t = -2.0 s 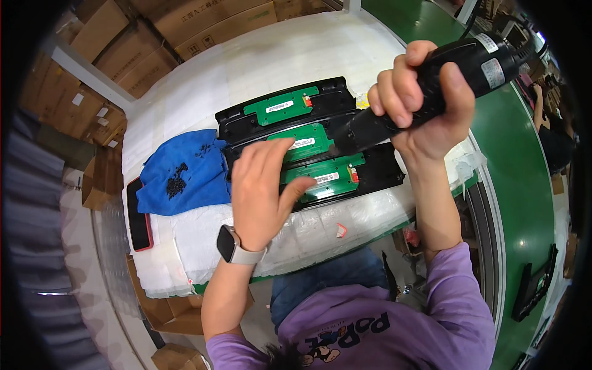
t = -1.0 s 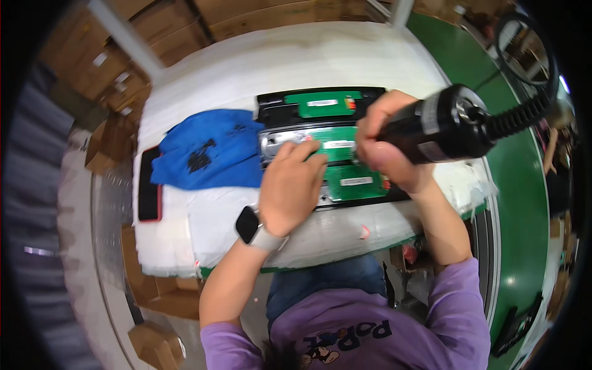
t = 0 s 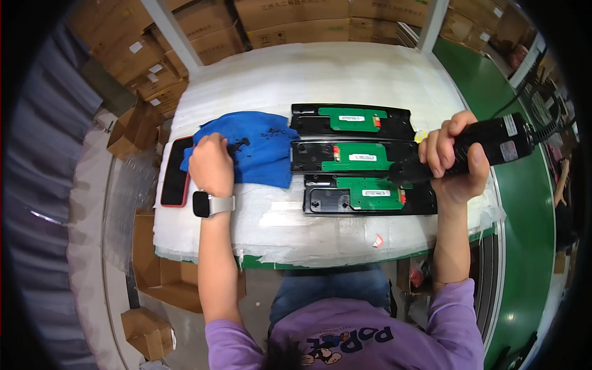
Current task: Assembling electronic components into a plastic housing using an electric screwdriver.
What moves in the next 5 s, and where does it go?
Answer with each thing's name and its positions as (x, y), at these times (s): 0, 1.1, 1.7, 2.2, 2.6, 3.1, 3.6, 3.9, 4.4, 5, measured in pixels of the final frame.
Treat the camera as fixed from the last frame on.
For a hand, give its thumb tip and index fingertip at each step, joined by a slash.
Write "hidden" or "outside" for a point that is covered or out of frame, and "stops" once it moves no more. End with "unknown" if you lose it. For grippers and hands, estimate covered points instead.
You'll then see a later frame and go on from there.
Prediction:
black electric screwdriver: (465, 151) (458, 130) (448, 131) (389, 109) (356, 106) (446, 123) (439, 120) (433, 112) (412, 127) (434, 117)
left hand: (223, 140)/(220, 142) (343, 161)/(349, 162) (342, 175)/(344, 173) (323, 146)/(332, 153) (316, 145)/(324, 158) (331, 160)/(335, 164) (338, 182)/(340, 181) (297, 139)/(309, 135) (303, 140)/(312, 144) (313, 142)/(310, 135)
right hand: (480, 150)/(454, 125) (498, 117)/(467, 92) (496, 108)/(464, 87) (359, 108)/(353, 107) (315, 123)/(324, 131) (487, 99)/(454, 84) (482, 103)/(436, 86) (416, 110)/(396, 97) (355, 147)/(363, 129) (432, 121)/(402, 102)

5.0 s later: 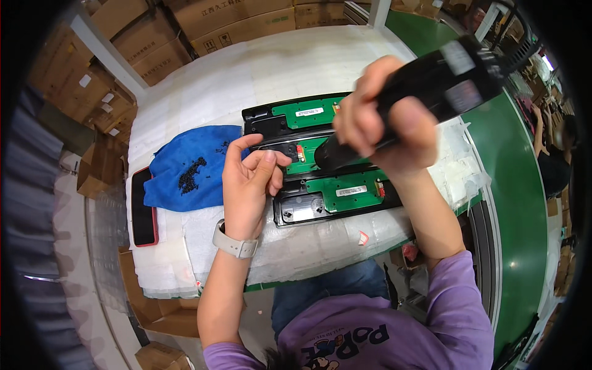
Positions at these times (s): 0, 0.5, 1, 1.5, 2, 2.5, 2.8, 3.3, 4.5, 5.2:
black electric screwdriver: (407, 102) (421, 106) (404, 98) (366, 90) (348, 90) (415, 105) (408, 107) (397, 81) (410, 100) (440, 105)
left hand: (271, 149)/(266, 141) (302, 167)/(300, 164) (293, 161)/(295, 153) (239, 141)/(255, 139) (264, 152)/(261, 151) (298, 169)/(295, 172) (303, 178)/(300, 177) (303, 177)/(297, 157) (194, 173)/(189, 165) (267, 159)/(269, 149)
right hand: (406, 108)/(363, 88) (474, 79)/(435, 56) (432, 54)/(393, 54) (329, 90)/(325, 86) (299, 112)/(307, 109) (458, 66)/(420, 54) (447, 66)/(410, 61) (372, 74)/(362, 81) (396, 98)/(370, 84) (460, 79)/(428, 59)

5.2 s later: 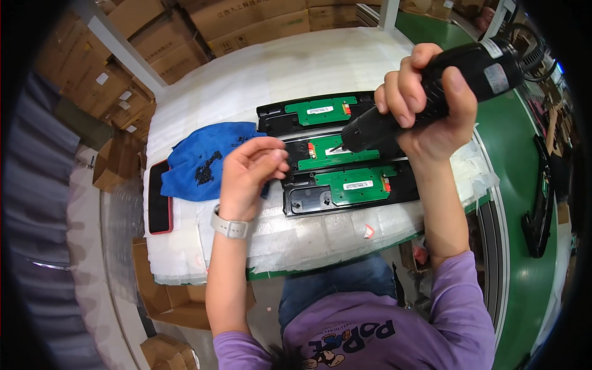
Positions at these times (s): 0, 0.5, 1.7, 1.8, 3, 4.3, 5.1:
black electric screwdriver: (433, 97) (421, 109) (408, 73) (406, 73) (427, 103) (405, 98) (397, 99)
left hand: (278, 152)/(281, 143) (307, 163)/(308, 154) (294, 160)/(293, 151) (289, 156)/(288, 149) (299, 160)/(301, 147) (313, 172)/(309, 157) (310, 176)/(307, 162)
right hand: (451, 72)/(419, 54) (469, 82)/(428, 52) (400, 50)/(381, 46) (386, 50)/(376, 49) (470, 76)/(435, 56) (426, 57)/(399, 60) (423, 52)/(396, 56)

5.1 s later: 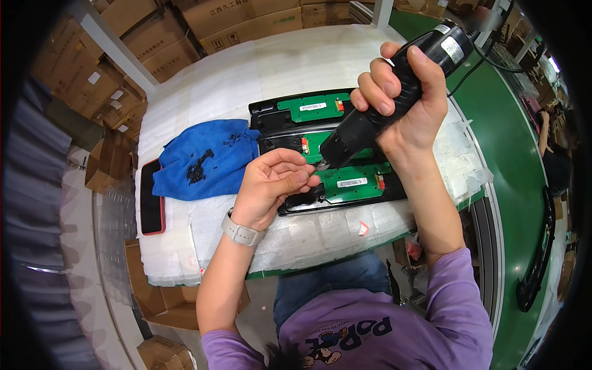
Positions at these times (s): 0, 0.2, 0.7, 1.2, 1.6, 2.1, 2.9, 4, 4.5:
black electric screwdriver: (393, 95) (392, 95) (389, 101) (340, 89) (333, 92) (296, 102) (361, 101) (366, 90) (371, 72)
left hand: (304, 174)/(301, 159) (308, 174)/(304, 159) (298, 160)/(296, 150) (278, 145)/(277, 143) (287, 153)/(285, 150) (284, 155)/(284, 149) (283, 152)/(282, 147) (307, 182)/(308, 168) (208, 154)/(201, 151)
right hand: (420, 49)/(392, 52) (414, 48)/(387, 54) (416, 50)/(395, 57) (307, 84)/(303, 74) (298, 94)/(296, 85) (251, 137)/(265, 127) (326, 103)/(313, 86) (374, 37)/(352, 51) (346, 50)/(340, 58)

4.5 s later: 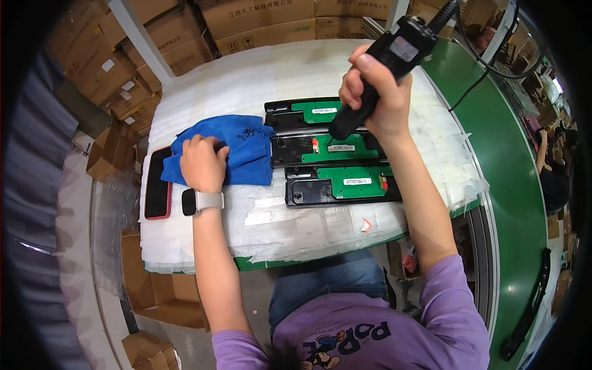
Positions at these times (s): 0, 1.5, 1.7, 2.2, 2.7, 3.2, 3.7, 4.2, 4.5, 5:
black electric screwdriver: (381, 79) (400, 92) (398, 94) (397, 96) (437, 100) (434, 98) (424, 96) (449, 101) (423, 107) (411, 108)
left hand: (221, 147)/(215, 142) (294, 143)/(296, 146) (301, 151)/(298, 148) (306, 157)/(303, 153) (310, 164)/(308, 157) (308, 164)/(307, 161) (308, 165)/(308, 161) (308, 170)/(307, 165) stops
right hand: (362, 58)/(355, 65) (418, 65)/(394, 61) (426, 64)/(400, 60) (424, 60)/(399, 61) (440, 75)/(420, 74) (420, 83)/(407, 81) (404, 95)/(399, 96) (455, 72)/(440, 63) (413, 100)/(427, 81) (375, 118)/(369, 102)

